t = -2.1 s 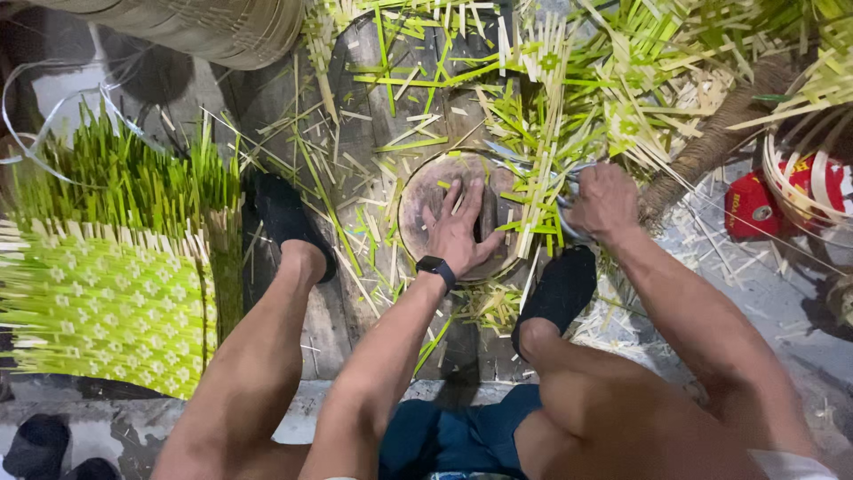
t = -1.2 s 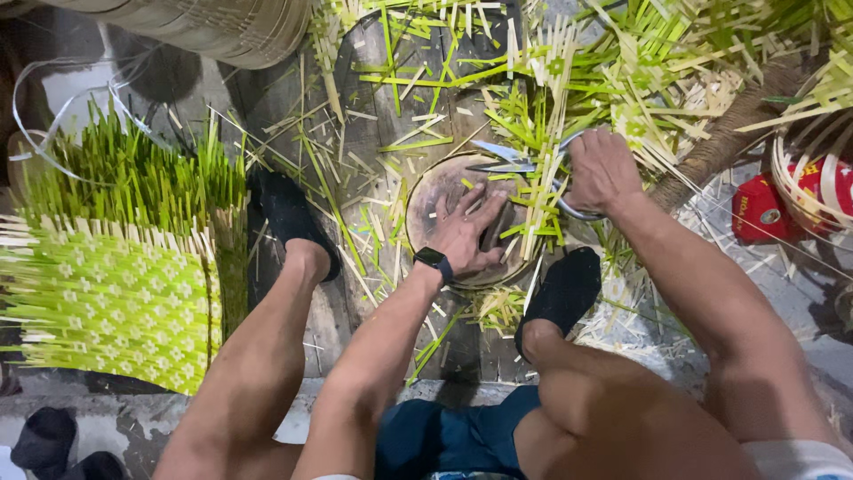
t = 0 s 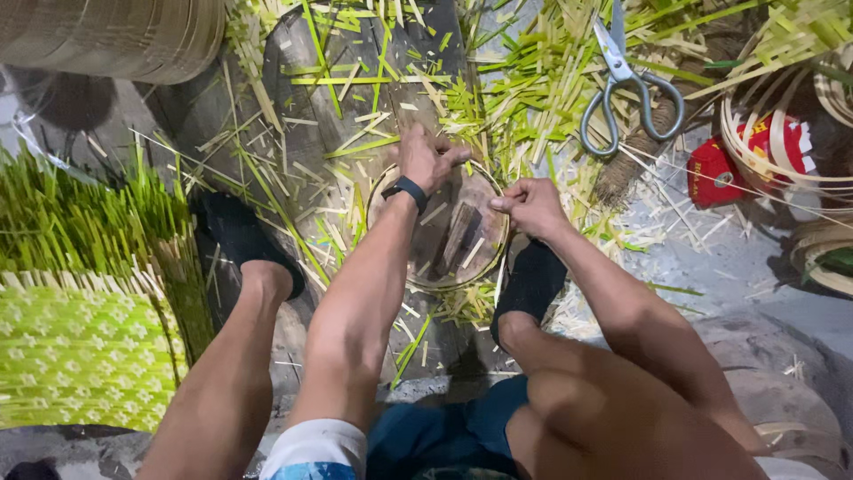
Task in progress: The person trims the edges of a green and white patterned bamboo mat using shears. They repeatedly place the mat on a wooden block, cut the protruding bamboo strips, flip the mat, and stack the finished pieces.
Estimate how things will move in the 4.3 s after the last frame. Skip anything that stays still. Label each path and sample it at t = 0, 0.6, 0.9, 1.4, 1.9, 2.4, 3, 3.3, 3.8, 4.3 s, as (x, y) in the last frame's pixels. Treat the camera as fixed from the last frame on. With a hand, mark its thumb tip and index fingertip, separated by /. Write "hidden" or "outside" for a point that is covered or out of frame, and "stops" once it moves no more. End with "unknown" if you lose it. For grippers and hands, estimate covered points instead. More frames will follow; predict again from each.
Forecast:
round wooden block: (437, 220) (448, 219) (454, 214) (450, 198) (438, 164) (424, 154) (482, 166) (504, 180) hidden hidden
round woven bamboo tray: (437, 223) (448, 221) (454, 217) (450, 201) (439, 166) (419, 158) (409, 134) (343, 148) (414, 171) (425, 176)
left hand: (467, 148)/(435, 137) (387, 201)/(382, 202) (392, 198)/(386, 198) (400, 229)/(403, 246) (434, 232)/(433, 242) (395, 214)/(384, 219) (371, 159)/(350, 138) (238, 153)/(272, 177) (317, 156)/(334, 165) (339, 162)/(341, 155)
right hand: (493, 202)/(505, 205) (518, 209)/(529, 190) (509, 220)/(521, 202) (510, 208)/(518, 203) (497, 196)/(508, 201) (490, 166)/(501, 155) (519, 166)/(476, 155) (535, 182)/(499, 178) (525, 167)/(522, 162) (526, 140)/(549, 109)

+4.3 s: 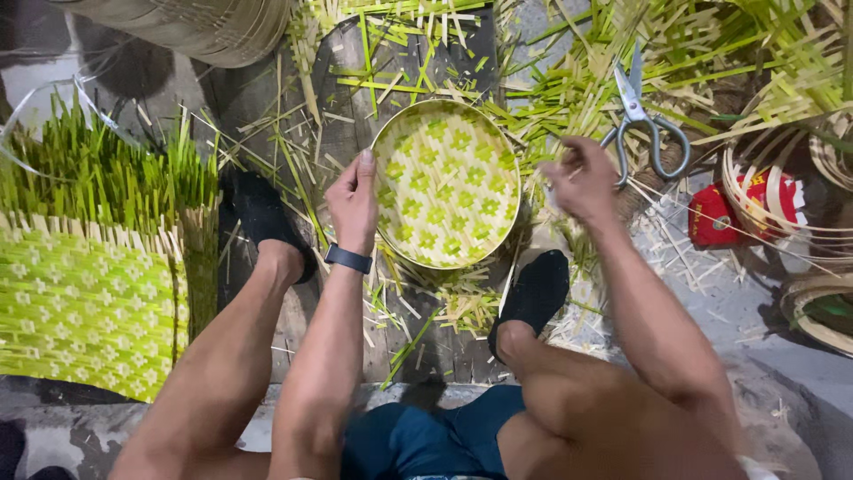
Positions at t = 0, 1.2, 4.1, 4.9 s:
round woven bamboo tray: (444, 184) (429, 156) hidden hidden
green and white woven bamboo mat: (83, 293) (83, 293) (83, 293) outside
left hand: (367, 157)/(367, 153) (472, 233)/(475, 196) (75, 171)/outside (67, 316)/(68, 319)
right hand: (540, 167)/(564, 142) (576, 177)/(591, 165) outside (599, 229)/(593, 226)

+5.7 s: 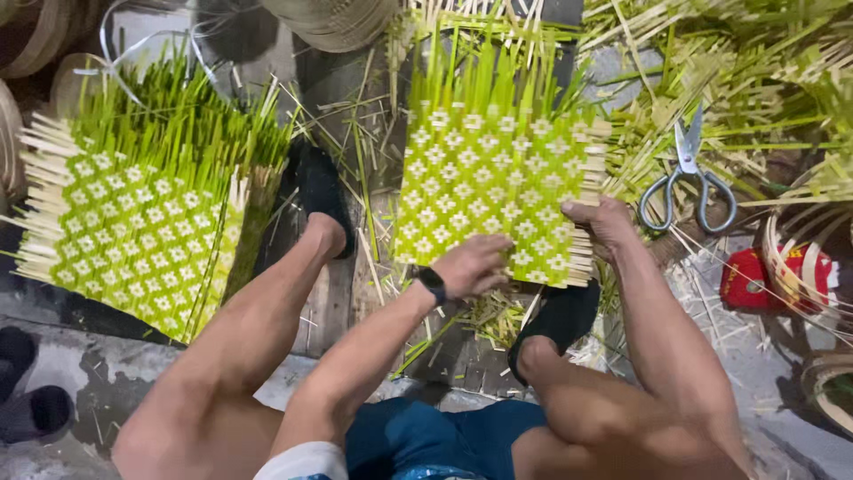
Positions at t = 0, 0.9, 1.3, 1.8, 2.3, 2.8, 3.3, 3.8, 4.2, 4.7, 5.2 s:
green and white woven bamboo mat: (493, 180) (525, 170) (505, 166) stops
bamboo hoop: hidden hidden outside outside outside (638, 270) (587, 376) (590, 172) (564, 224) (539, 157) (505, 167)
left hand: (500, 273)/(504, 250) (431, 183)/(416, 174) (395, 164)/(360, 146) (383, 150)/(351, 133) (438, 127)/(428, 114) (543, 169)/(569, 169) (554, 165)/(525, 252) (443, 120)/(478, 140) (463, 111)/(448, 153) (412, 110)/(432, 117) (433, 151)/(427, 149)
right hand: (568, 206)/(568, 197) outside outside outside outside (632, 317)/(656, 279) (564, 267)/(568, 273) (793, 146)/(734, 147) (748, 158)/(739, 212) (692, 169)/(647, 170) (573, 173)/(583, 164)

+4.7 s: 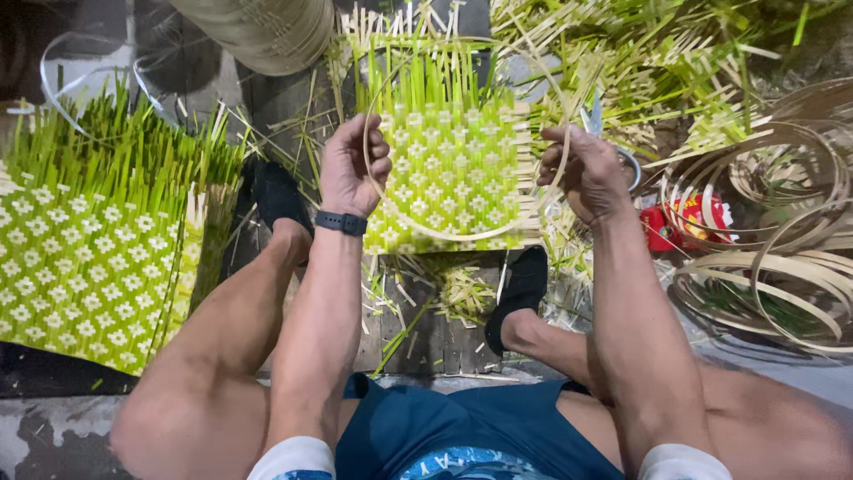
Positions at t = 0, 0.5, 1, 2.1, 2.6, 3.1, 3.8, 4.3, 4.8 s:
green and white woven bamboo mat: (440, 160) (440, 160) (440, 160) (440, 160) (436, 142) (439, 149) (440, 167) (442, 184) (443, 182)
bamboo hoop: (467, 137) (439, 171) (435, 172) (436, 173) (439, 174) (441, 178) (439, 183) (442, 194) (445, 188)
left hand: (356, 114)/(373, 118) (373, 162)/(367, 162) (373, 163)/(367, 157) (373, 170)/(367, 164) (427, 115)/(425, 101) (432, 109)/(430, 100) (440, 108)/(430, 122) (443, 116)/(429, 128) (399, 118)/(396, 108)
right hand: (576, 126)/(547, 136) (494, 161)/(500, 153) (494, 163)/(498, 159) (496, 164)/(502, 159) (417, 228)/(414, 172) (413, 233)/(409, 188) (462, 114)/(460, 112) (484, 136)/(483, 155) (415, 115)/(431, 126)

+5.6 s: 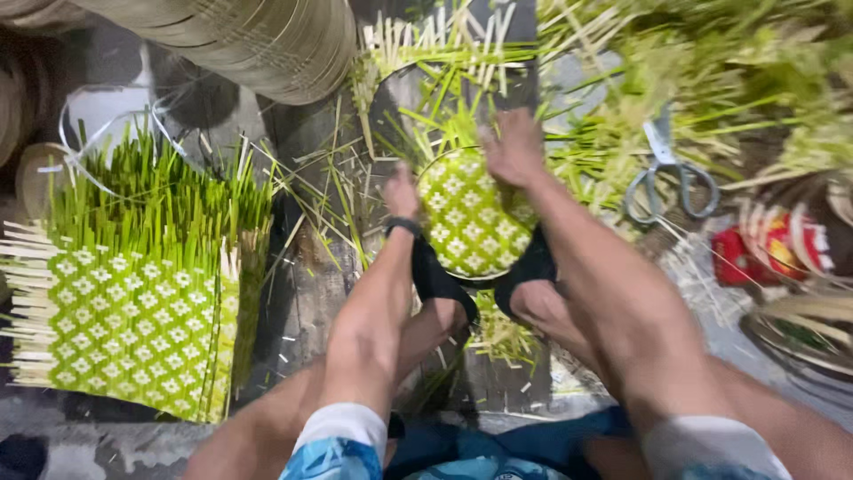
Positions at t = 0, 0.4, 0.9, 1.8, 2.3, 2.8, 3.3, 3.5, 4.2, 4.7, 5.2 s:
metal shears: (665, 164) (665, 164) (665, 164) (660, 139) (669, 250) (604, 226) (602, 224) (589, 213) (611, 198) (600, 196) (589, 210)
round wooden block: hidden hidden hidden (491, 181) (496, 173) (511, 182) (512, 185) (512, 184) (507, 190) (505, 198) (504, 203)
green and white woven bamboo mat: (473, 213) (474, 197) (487, 167) (498, 183) (498, 186) (510, 193) (506, 195) (506, 195) (498, 202) (497, 206) (494, 209)
bamboo hoop: (475, 215) (473, 200) (487, 174) hidden hidden (505, 189) (506, 191) (506, 191) (503, 199) (501, 206) (500, 210)
left hand: (398, 168)/(412, 184) (357, 194)/(362, 200) (407, 159)/(419, 152) (528, 182)/(454, 172) (523, 186)/(468, 143) (540, 188)/(480, 158) (540, 196)/(486, 154) (540, 201)/(486, 155) (525, 222)/(500, 155) (511, 230)/(511, 169) (488, 230)/(526, 181)
right hand: (481, 136)/(494, 125) (700, 206)/(719, 196) (563, 150)/(566, 168) (650, 176)/(692, 157) (648, 247)/(662, 247) (603, 247)/(612, 251) (593, 230)/(601, 234) (586, 223)/(593, 223) (605, 216)/(614, 215) (600, 204)/(612, 207) (596, 228)/(596, 215)

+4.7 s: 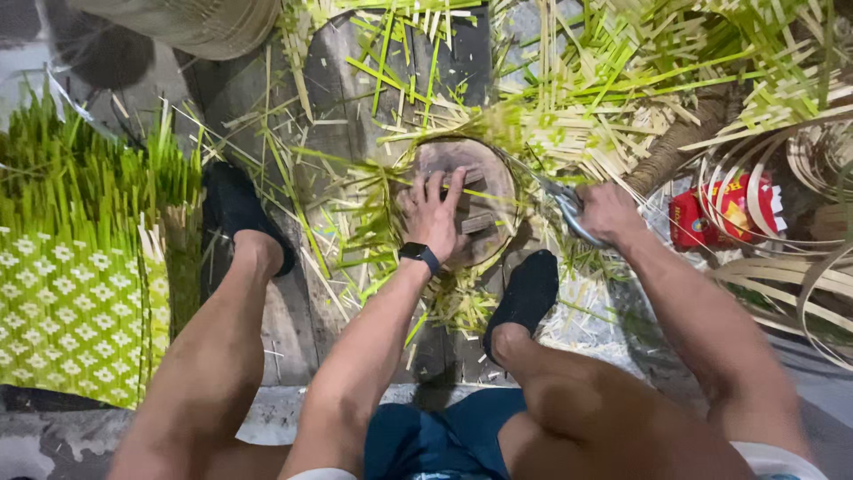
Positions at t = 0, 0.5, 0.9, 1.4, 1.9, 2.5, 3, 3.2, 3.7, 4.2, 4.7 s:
metal shears: (560, 197) (549, 210) (571, 205) (538, 184) (543, 177) (516, 163) (519, 167) (543, 168) (541, 150) (551, 157) (537, 151)
round wooden block: (454, 201) (453, 208) (451, 208) (449, 210) (449, 210) (447, 206) (444, 205) (443, 199) stops
green and white woven bamboo mat: (450, 204) (448, 208) (445, 208) (444, 210) (443, 208) (443, 203) (442, 201) (443, 196) stops
bamboo hoop: (456, 204) (454, 209) (454, 209) (451, 211) (450, 211) (449, 207) (446, 206) (443, 200) (446, 198) stops
left hand: (463, 236)/(459, 170) (438, 237)/(475, 184) (482, 220)/(422, 176) (485, 194)/(413, 187) (499, 215)/(434, 172) (482, 231)/(446, 173) (459, 224)/(463, 179) (460, 228)/(470, 185) (458, 223)/(483, 197) (475, 214)/(415, 174) (478, 233)/(448, 169)
right hand: (561, 205)/(574, 206) (557, 228)/(559, 212) (570, 216)/(585, 203) (557, 197)/(574, 186) (554, 188)/(578, 175) (534, 170)/(558, 160) (544, 159)/(561, 163) (553, 168)/(578, 172) (554, 147)/(566, 143) (571, 159)/(574, 141) (569, 171)/(568, 148)

